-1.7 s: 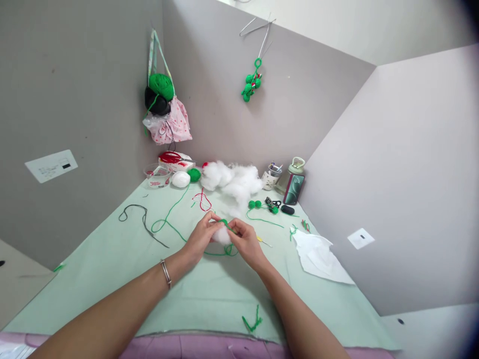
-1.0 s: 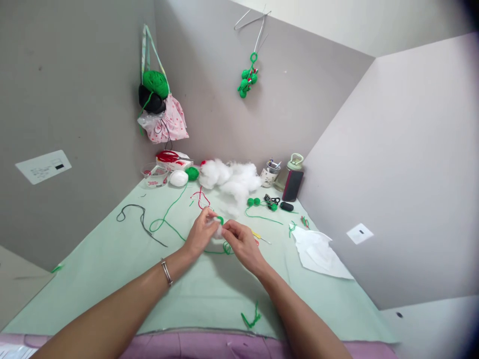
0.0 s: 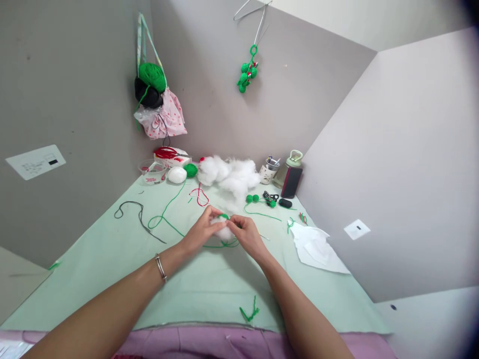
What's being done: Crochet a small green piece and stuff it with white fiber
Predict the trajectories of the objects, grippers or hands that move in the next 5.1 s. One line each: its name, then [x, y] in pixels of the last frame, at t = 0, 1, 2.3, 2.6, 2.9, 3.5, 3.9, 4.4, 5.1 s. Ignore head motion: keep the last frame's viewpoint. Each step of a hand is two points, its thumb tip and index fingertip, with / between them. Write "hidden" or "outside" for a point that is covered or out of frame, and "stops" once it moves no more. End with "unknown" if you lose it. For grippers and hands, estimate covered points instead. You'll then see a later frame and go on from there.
small green crochet piece with white stuffing: [224, 219] [222, 219] [218, 213] [211, 208] [213, 210] [215, 212] [215, 212] [217, 215] [206, 204]
yellow-handled crochet hook: [256, 232] [256, 232] [256, 232] [256, 232] [246, 224] [235, 241] [240, 234] [224, 238] [244, 216]
left hand: [225, 220]/[220, 217] [225, 216]/[223, 215] [221, 211]/[218, 208] [216, 209]/[211, 203] [218, 213]/[217, 206] [217, 214]/[217, 209] [217, 216]/[217, 208] [222, 213]/[220, 210] [208, 202]/[210, 200]
right hand: [225, 221]/[233, 232] [226, 223]/[234, 232] [222, 222]/[223, 231] [244, 218]/[244, 216] [240, 221]/[242, 219] [223, 229]/[217, 233] [228, 224]/[224, 229] [215, 232]/[221, 237] [238, 222]/[235, 225]

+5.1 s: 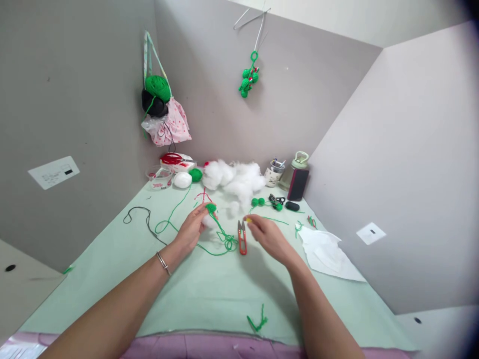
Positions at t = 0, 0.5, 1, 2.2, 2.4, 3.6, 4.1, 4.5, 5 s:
small green crochet piece with white stuffing: [211, 209] [224, 221] [222, 219] [229, 224] stops
yellow-handled crochet hook: [249, 221] [268, 239] stops
left hand: [213, 207]/[215, 205] [224, 220]/[226, 216] [226, 216]/[225, 219] [228, 219]/[232, 219] [233, 226]/[234, 222] [228, 221]/[229, 218] [229, 220]/[230, 220] [234, 226]/[232, 223] [230, 222]/[230, 222]
right hand: [244, 227]/[240, 230] [214, 236]/[217, 231] [240, 219]/[240, 234] [232, 232]/[226, 219] [233, 232]/[228, 221] [225, 235]/[231, 243] [230, 229]/[234, 235] [231, 231]/[235, 237] [227, 232]/[231, 237]

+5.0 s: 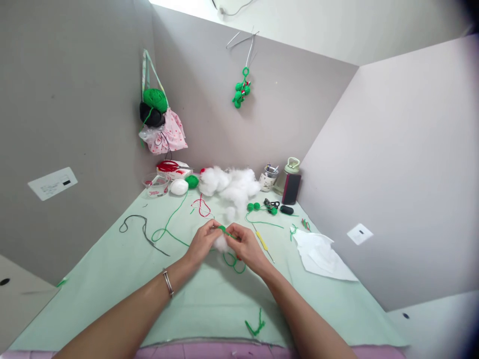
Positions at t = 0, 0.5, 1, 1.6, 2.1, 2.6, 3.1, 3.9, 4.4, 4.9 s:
left hand: [227, 227]/[227, 227] [229, 230]/[229, 227] [226, 227]/[226, 226] [225, 224]/[225, 225] [232, 231]/[229, 228] [225, 227]/[225, 224] [223, 226]/[223, 223] [223, 225]/[222, 219] [223, 225]/[223, 221] [225, 226]/[225, 224]
right hand: [224, 237]/[228, 241] [231, 232]/[234, 241] [227, 232]/[232, 242] [227, 240]/[227, 241] [231, 234]/[234, 241] [227, 232]/[232, 241] [225, 234]/[229, 240] [220, 240]/[225, 244] [232, 228]/[237, 235] [225, 238]/[227, 244]

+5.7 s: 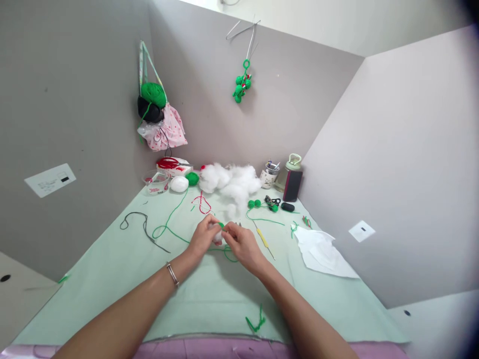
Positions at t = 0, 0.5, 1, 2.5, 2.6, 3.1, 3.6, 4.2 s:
left hand: [225, 222]/[225, 219] [229, 227]/[227, 228] [224, 224]/[224, 220] [225, 223]/[226, 220] [225, 223]/[226, 220] [228, 224]/[225, 229] [221, 220]/[220, 214] [224, 223]/[221, 223]
right hand: [224, 236]/[226, 242] [228, 228]/[231, 237] [224, 231]/[229, 239] [223, 236]/[230, 246] [223, 234]/[228, 245] [229, 228]/[235, 238] [222, 234]/[221, 244] [224, 231]/[228, 239]

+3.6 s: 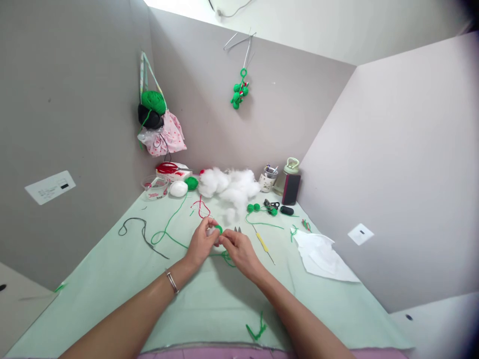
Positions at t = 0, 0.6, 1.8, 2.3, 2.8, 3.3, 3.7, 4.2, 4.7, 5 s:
left hand: [220, 224]/[219, 219] [224, 228]/[220, 227] [229, 231]/[225, 229] [223, 225]/[223, 222] [224, 227]/[224, 224] [222, 222]/[224, 226] [224, 226]/[223, 224] [225, 226]/[224, 224] [217, 222]/[217, 217] [217, 222]/[217, 218]
right hand: [221, 238]/[221, 249] [223, 235]/[227, 244] [228, 233]/[233, 244] [223, 239]/[223, 249] [225, 237]/[228, 248] [226, 234]/[230, 245] [223, 236]/[226, 248] [224, 238]/[225, 248] [238, 226]/[236, 230] [252, 234]/[256, 228]

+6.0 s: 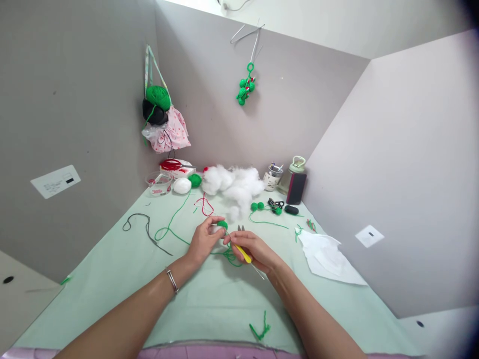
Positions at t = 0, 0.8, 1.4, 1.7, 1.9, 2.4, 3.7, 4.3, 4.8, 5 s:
small green crochet piece with white stuffing: [222, 226] [225, 225] [221, 224] [209, 214] [210, 214] [219, 225] [224, 232] [222, 227] [229, 229] [225, 230]
yellow-handled crochet hook: [243, 253] [235, 262] [245, 255] [245, 276] hidden hidden [269, 249] stops
left hand: [226, 224]/[225, 220] [229, 225]/[228, 221] [223, 226]/[223, 222] [212, 214]/[212, 208] [211, 212]/[211, 207] [225, 223]/[225, 221] [229, 226]/[229, 222] [226, 225]/[226, 220] [231, 229]/[231, 226] [230, 229]/[230, 225]
right hand: [230, 239]/[225, 245] [224, 241]/[231, 250] [229, 240]/[221, 251] [224, 265]/[216, 274] [250, 228]/[248, 235] [231, 233]/[232, 242] [228, 239]/[227, 249] [230, 234]/[233, 229] [231, 228]/[236, 242] [229, 235]/[233, 246]

